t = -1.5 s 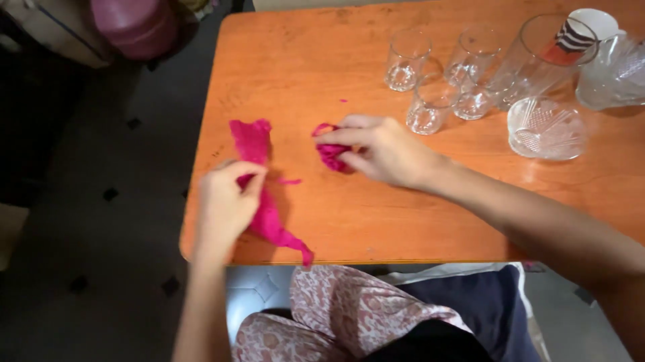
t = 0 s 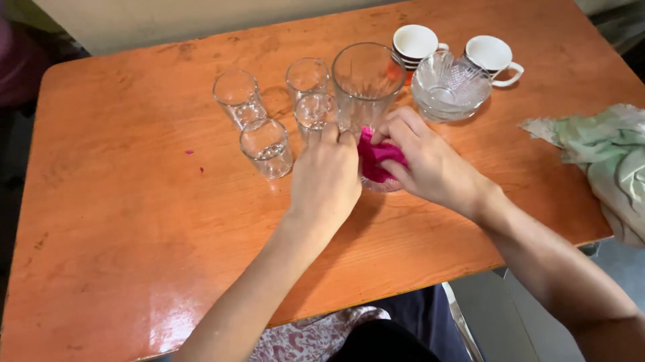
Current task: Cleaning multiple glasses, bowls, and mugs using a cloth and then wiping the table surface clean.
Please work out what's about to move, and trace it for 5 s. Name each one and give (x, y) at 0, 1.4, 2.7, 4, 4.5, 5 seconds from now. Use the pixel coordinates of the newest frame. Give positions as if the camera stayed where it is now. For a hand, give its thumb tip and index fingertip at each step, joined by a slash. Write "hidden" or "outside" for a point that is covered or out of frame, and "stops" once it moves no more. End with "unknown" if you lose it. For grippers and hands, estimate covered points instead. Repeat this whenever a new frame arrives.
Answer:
pink paper strip: (367, 156) (387, 122) stops
crumpled pink paper: (384, 161) (396, 139) stops
green and white cloth: (605, 161) outside (184, 189) (118, 204) (84, 199) (159, 155)
left hand: (346, 163)/(348, 142) (571, 179)/(588, 142) (167, 238)/(152, 216) (171, 221)/(139, 184) (138, 199)/(103, 174) (198, 170)/(177, 139)
right hand: (386, 163)/(378, 136) (592, 175)/(618, 139) (206, 250)/(179, 232) (184, 188)/(164, 165) (179, 189)/(160, 163) (179, 179)/(155, 156)

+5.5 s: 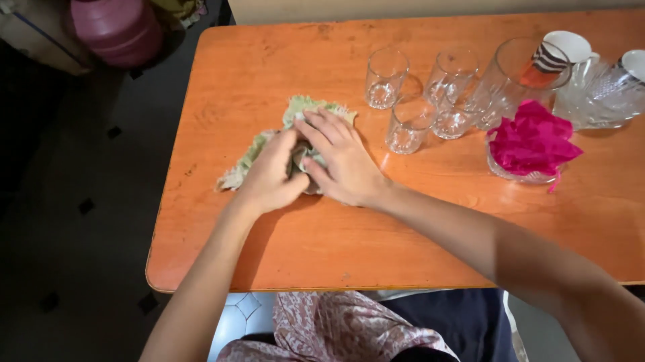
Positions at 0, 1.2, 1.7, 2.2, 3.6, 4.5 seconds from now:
green and white cloth: (292, 141) (211, 125) (235, 107) (256, 85) (238, 84) (275, 148)
left hand: (303, 169)/(305, 130) (150, 157)/(170, 143) (209, 101)/(190, 83) (189, 89)/(177, 71) (203, 102)/(183, 64) (233, 124)/(236, 96)
right hand: (313, 157)/(299, 124) (207, 173)/(176, 139) (214, 163)/(203, 118) (228, 128)/(234, 87) (202, 125)/(199, 95) (230, 190)/(232, 147)

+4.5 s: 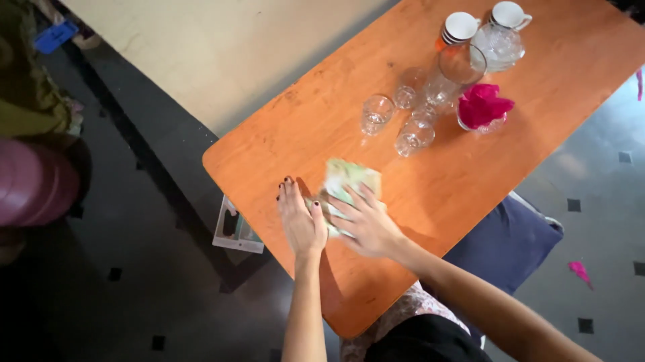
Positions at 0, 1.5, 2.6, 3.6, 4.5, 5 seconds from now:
green and white cloth: (348, 193) (506, 165) (376, 199) (315, 181) (339, 150) (333, 153)
left hand: (316, 200)/(292, 180) (461, 181)/(459, 164) (321, 210)/(319, 197) (316, 211)/(297, 196) (321, 201)/(298, 188) (321, 199)/(299, 184)
right hand: (342, 238)/(324, 213) (467, 177)/(496, 157) (376, 235)/(360, 209) (329, 210)/(305, 184) (341, 191)/(321, 170) (337, 184)/(325, 161)

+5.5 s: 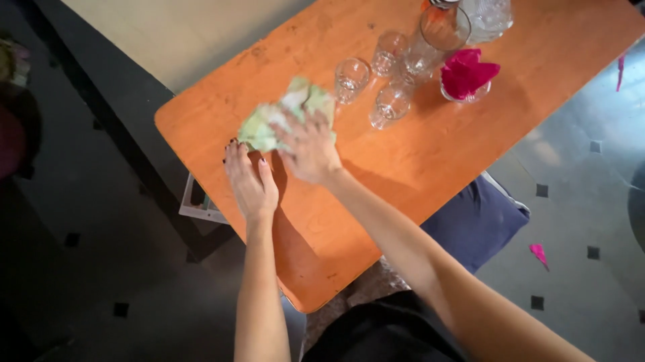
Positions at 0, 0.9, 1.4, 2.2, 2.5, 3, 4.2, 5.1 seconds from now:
green and white cloth: (287, 117) (274, 112) (288, 125) (330, 136) (327, 136) (292, 123) (308, 156) (314, 156)
small clear glass: (351, 79) (351, 79) (351, 79) (341, 66) (314, 77) (216, 131) (212, 115) (212, 115)
small clear glass: (390, 105) (390, 105) (390, 105) (390, 105) (390, 105) (390, 105) (370, 105) (247, 88)
left hand: (266, 159)/(243, 143) (260, 158)/(233, 140) (262, 154)/(241, 140) (352, 90)/(319, 68) (331, 94)/(302, 82) (244, 133)/(209, 134) (389, 113)/(351, 97) (360, 78)/(343, 56)
right hand: (286, 149)/(274, 120) (281, 148)/(265, 127) (294, 157)/(282, 130) (327, 177)/(318, 146) (325, 174)/(315, 150) (290, 158)/(275, 132) (324, 183)/(306, 156) (390, 109)/(402, 92)

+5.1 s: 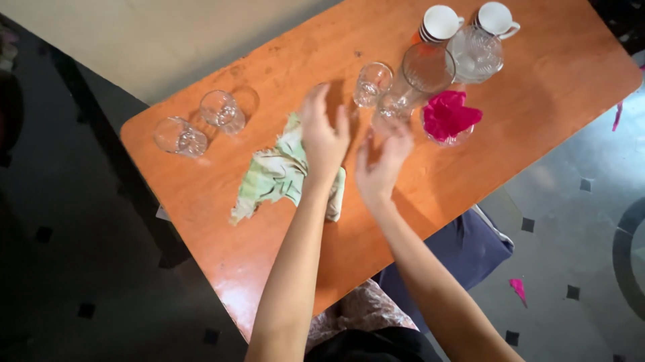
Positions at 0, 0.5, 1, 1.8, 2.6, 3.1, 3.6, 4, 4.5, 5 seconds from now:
small clear glass: (373, 83) (379, 77) (362, 71) (241, 81) (257, 84) stops
small clear glass: (392, 111) (392, 105) (374, 99) (291, 61) (295, 64) stops
large clear glass: (424, 72) (424, 72) (424, 72) (424, 72) (424, 72) (424, 72) (389, 51) (365, 28) (346, 23) (346, 23)
striped orange mug: (438, 26) (438, 26) (438, 26) (438, 26) (438, 26) (438, 26) (438, 26) (438, 26) (433, 16) (388, 15)
left hand: (339, 107)/(323, 83) (371, 96)/(358, 57) (358, 90)/(359, 76) (262, 89)/(245, 86) (295, 115)/(264, 103) (335, 129)/(326, 113) (341, 117)/(333, 103) (357, 92)/(348, 70) (383, 77)/(380, 67) (390, 62)/(386, 44)
right hand: (367, 141)/(380, 126) (378, 124)/(384, 116) (361, 120)/(373, 116) (281, 76)/(297, 62) (297, 109)/(340, 70) (366, 107)/(382, 83) (384, 83)/(374, 57) (363, 60)/(353, 42) (428, 30)/outside (390, 32)/outside

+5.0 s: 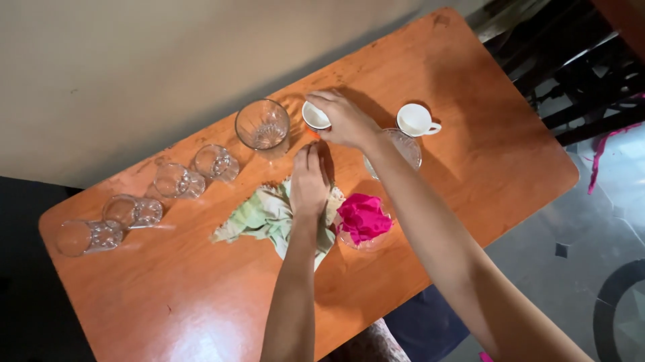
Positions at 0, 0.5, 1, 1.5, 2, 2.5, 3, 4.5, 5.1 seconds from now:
striped orange mug: (414, 121) (411, 111) (361, 88) (370, 89) stops
stack of glass bowls: (397, 154) (397, 154) (397, 154) (383, 151) (342, 175) (243, 264) (188, 315) (200, 308) (211, 300)
left hand: (322, 159)/(317, 143) (326, 159)/(322, 140) (330, 157)/(326, 141) (336, 167)/(335, 153) (328, 204)/(313, 180) (276, 278)/(218, 257) (234, 331)/(176, 305) (238, 319)/(181, 299) (248, 317)/(190, 289)
right hand: (322, 131)/(309, 95) (397, 116)/(401, 93) (350, 95)/(349, 69) (361, 171)/(379, 115) (330, 198)/(332, 145) (236, 289)/(224, 234) (179, 343)/(165, 286) (184, 344)/(185, 283) (205, 333)/(186, 276)

